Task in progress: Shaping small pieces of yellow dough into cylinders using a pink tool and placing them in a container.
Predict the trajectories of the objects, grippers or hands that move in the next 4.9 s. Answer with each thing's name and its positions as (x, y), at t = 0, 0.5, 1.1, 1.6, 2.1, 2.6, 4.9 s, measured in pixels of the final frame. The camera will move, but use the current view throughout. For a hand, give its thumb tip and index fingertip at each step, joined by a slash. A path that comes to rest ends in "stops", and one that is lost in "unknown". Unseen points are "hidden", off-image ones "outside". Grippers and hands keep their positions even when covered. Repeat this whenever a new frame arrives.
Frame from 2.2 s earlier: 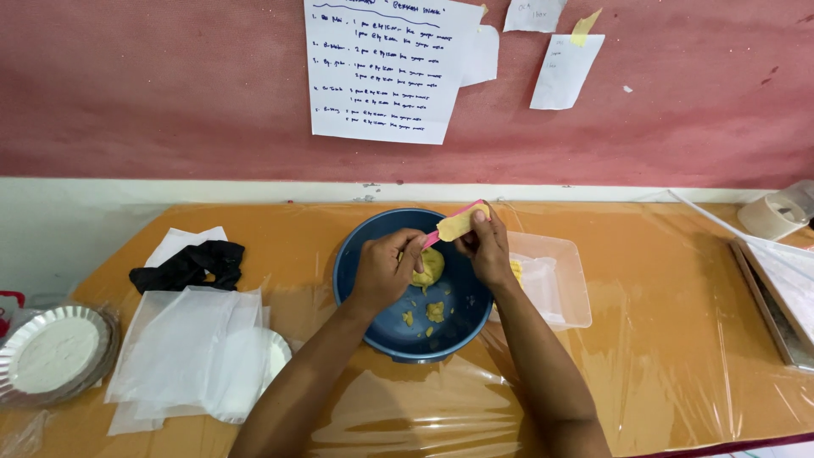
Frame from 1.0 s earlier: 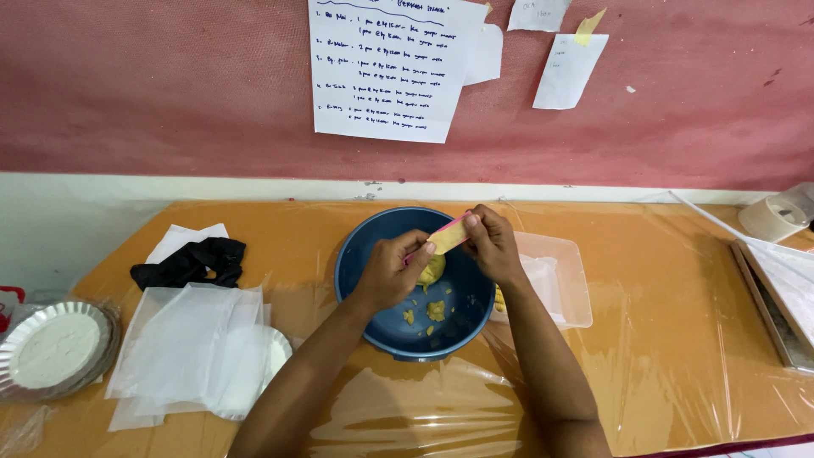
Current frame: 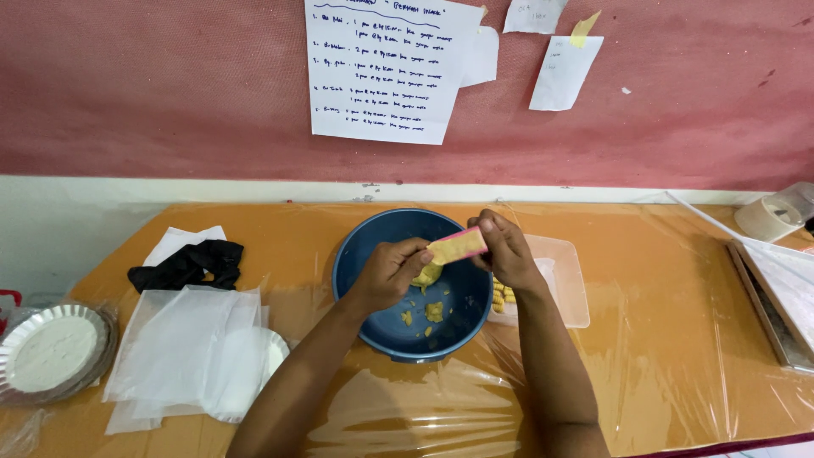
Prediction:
pink plastic dough-shaping tool: (449, 249) (423, 223) (420, 229) (422, 276) (409, 211) (413, 226) (438, 264)
yellow dough piece: (455, 247) (431, 216) (426, 224) (430, 278) (416, 224) (417, 239) (441, 274)
left hand: (426, 246)/(440, 261) (407, 230)/(413, 245) (402, 232)/(406, 241) (406, 241)/(398, 257) (437, 243)/(406, 206) (436, 240)/(433, 225) (470, 278)/(464, 257)
right hand: (487, 218)/(481, 240) (417, 271)/(426, 274) (429, 288)/(418, 273) (453, 260)/(436, 247) (432, 240)/(435, 226) (428, 259)/(435, 246) unknown

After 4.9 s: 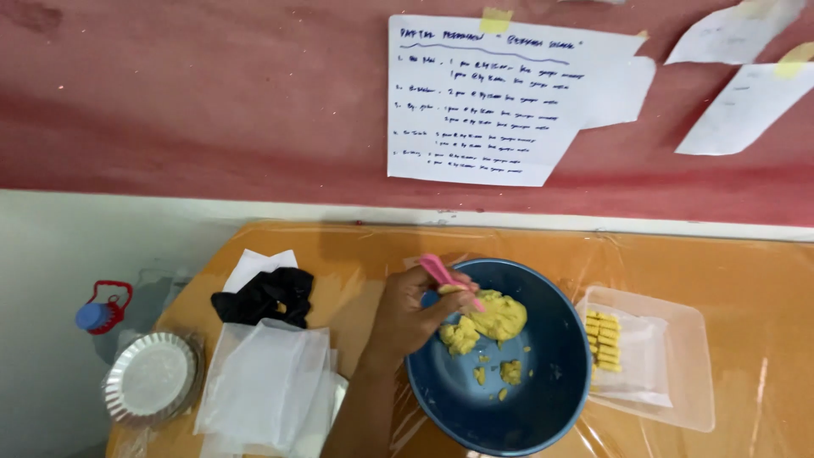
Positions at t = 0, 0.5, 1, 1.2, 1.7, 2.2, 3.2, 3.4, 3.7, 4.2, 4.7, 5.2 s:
pink plastic dough-shaping tool: (449, 281) (436, 232) (437, 242) (447, 255) (447, 256) (445, 194) (426, 201) (438, 201) (430, 208) (429, 208) (444, 194) (437, 189)
yellow dough piece: (450, 290) (437, 242) (433, 260) (439, 269) (437, 266) (430, 189) (417, 194) (431, 194) (422, 201) (421, 202) (440, 186) (441, 185)
left hand: (475, 297)/(472, 278) (453, 247)/(443, 214) (448, 257)/(448, 225) (449, 271)/(454, 228) (446, 269)/(454, 228) (437, 207)/(429, 182) (446, 198)/(442, 211) (449, 202)/(451, 211) (446, 209)/(442, 216) (448, 212)/(445, 216) (458, 213)/(460, 216) (418, 202)/(435, 193)

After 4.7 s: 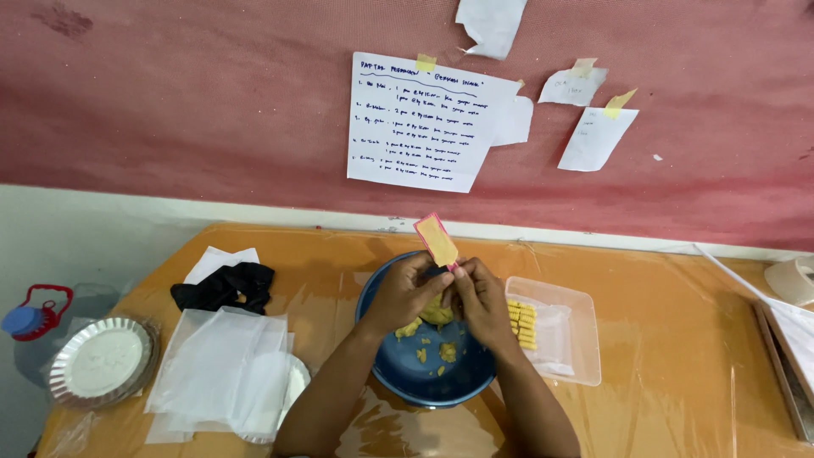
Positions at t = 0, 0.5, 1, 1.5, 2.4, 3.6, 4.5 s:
pink plastic dough-shaping tool: (440, 248) (434, 242) (455, 274) (455, 274) (451, 278) (442, 276) (439, 278)
yellow dough piece: (436, 240) (438, 238) (463, 270) (464, 268) (463, 273) (461, 272) (467, 269)
left hand: (454, 271)/(456, 273) (414, 257)/(432, 245) (425, 301)/(438, 271) (423, 300)/(436, 274) (421, 296)/(434, 267) (415, 295)/(424, 272) (413, 295)/(423, 278)
right hand: (461, 268)/(449, 281) (454, 271)/(473, 236) (427, 281)/(493, 219) (428, 286)/(493, 213) (429, 284)/(489, 211) (441, 292)/(484, 217) (466, 275)/(484, 248)

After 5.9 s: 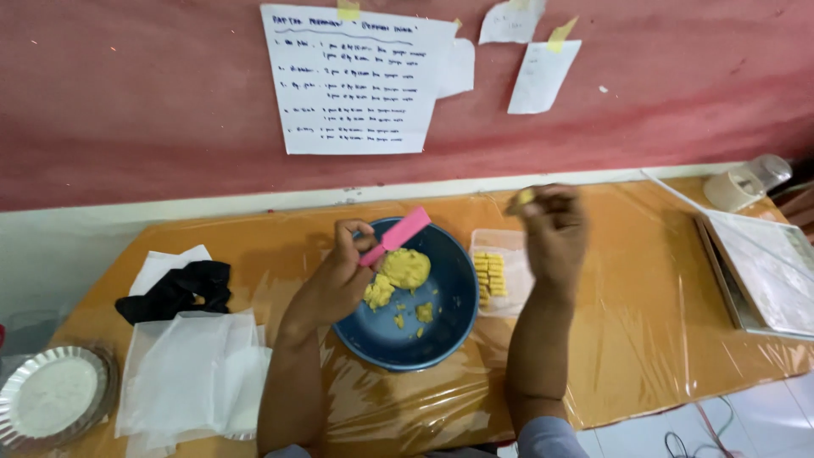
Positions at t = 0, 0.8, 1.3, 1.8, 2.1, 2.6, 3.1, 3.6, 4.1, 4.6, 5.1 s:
pink plastic dough-shaping tool: (396, 237) (402, 239) (404, 239) (405, 240) (404, 241) (382, 229) (380, 216) (381, 220) (330, 234) (347, 241) (342, 235)
yellow dough piece: (524, 197) hidden hidden (503, 293) stops
small yellow dough lump: (424, 312) (424, 312) (424, 312) (424, 312) (424, 312) (424, 312) (426, 289) (428, 265) (431, 239) (414, 238) (408, 237)
left hand: (364, 269)/(374, 241) (366, 274)/(380, 239) (368, 276)/(383, 240) (370, 277)/(384, 241) (369, 277)/(384, 241) (359, 268)/(366, 229) (388, 247)/(376, 223) (388, 247)/(374, 240) (390, 253)/(351, 255) (408, 249)/(363, 255) (408, 249)/(364, 251)
right hand: (518, 206)/(539, 194) (509, 304)/(499, 292) (506, 304)/(499, 290) (508, 301)/(505, 300) (512, 297)/(508, 298) (438, 303)/(433, 301) (424, 309)/(425, 300) (427, 320)/(416, 306) (428, 254)/(434, 230) (415, 243)/(424, 234) (414, 245)/(416, 227)

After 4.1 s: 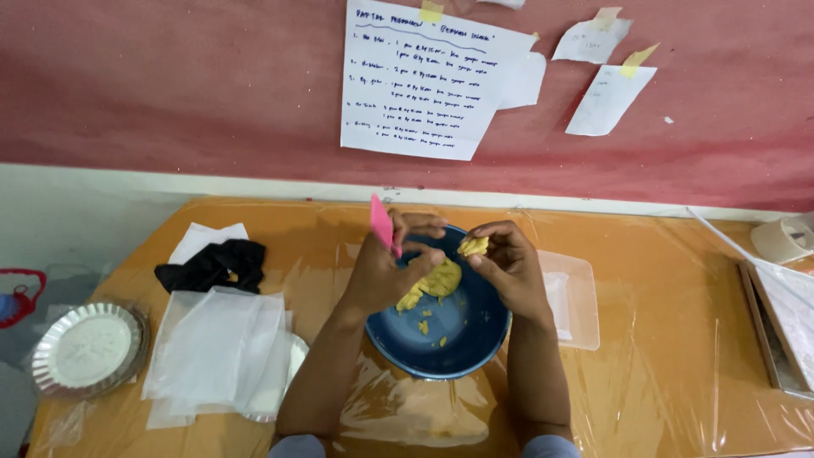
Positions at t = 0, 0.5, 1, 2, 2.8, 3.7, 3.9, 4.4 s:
pink plastic dough-shaping tool: (383, 226) (398, 235) (393, 229) (397, 236) (385, 224) (406, 222) (397, 216) (427, 230)
small yellow dough lump: (473, 246) (460, 240) (456, 239) (453, 259) (456, 252) (503, 235) stops
left hand: (441, 252)/(400, 250) (457, 252)/(411, 251) (457, 252)/(413, 247) (454, 273)/(414, 257) (451, 256)/(412, 246) (445, 249)/(413, 250) (446, 247)/(409, 250) (449, 254)/(420, 257)
right hand: (469, 259)/(478, 236) (458, 247)/(468, 239) (458, 249)/(463, 231) (457, 270)/(462, 258) (462, 265)/(472, 259) (506, 247)/(515, 240) (499, 252)/(511, 244) (504, 247)/(519, 238)

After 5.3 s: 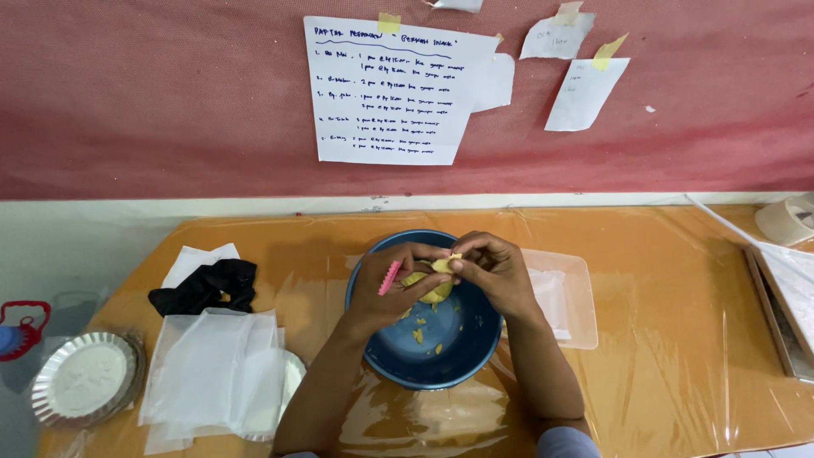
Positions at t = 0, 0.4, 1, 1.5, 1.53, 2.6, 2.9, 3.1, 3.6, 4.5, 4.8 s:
pink plastic dough-shaping tool: (389, 277) (388, 280) (392, 281) (371, 268) (380, 273) (356, 268) (367, 277) (364, 271) (385, 219) (412, 239) (414, 246)
small yellow dough lump: (446, 265) (444, 263) (451, 267) (481, 252) (483, 249) hidden hidden hidden (439, 250) (425, 239) (426, 242)
left hand: (445, 275)/(401, 285) (443, 275)/(403, 288) (442, 274)/(420, 284) (431, 265)/(404, 278) (434, 269)/(415, 277) (410, 258)/(365, 286) (421, 267)/(371, 290) (418, 261)/(371, 287) (383, 239)/(397, 232) (410, 253)/(421, 252) (417, 262)/(425, 256)
right hand: (452, 263)/(455, 253) (448, 272)/(450, 252) (448, 274)/(458, 263) (472, 260)/(484, 250) (475, 258)/(487, 247) (418, 310)/(398, 280) (411, 302)/(419, 292) (418, 301)/(421, 293) (438, 266)/(444, 239) (424, 246)/(424, 241) (423, 246)/(424, 241)

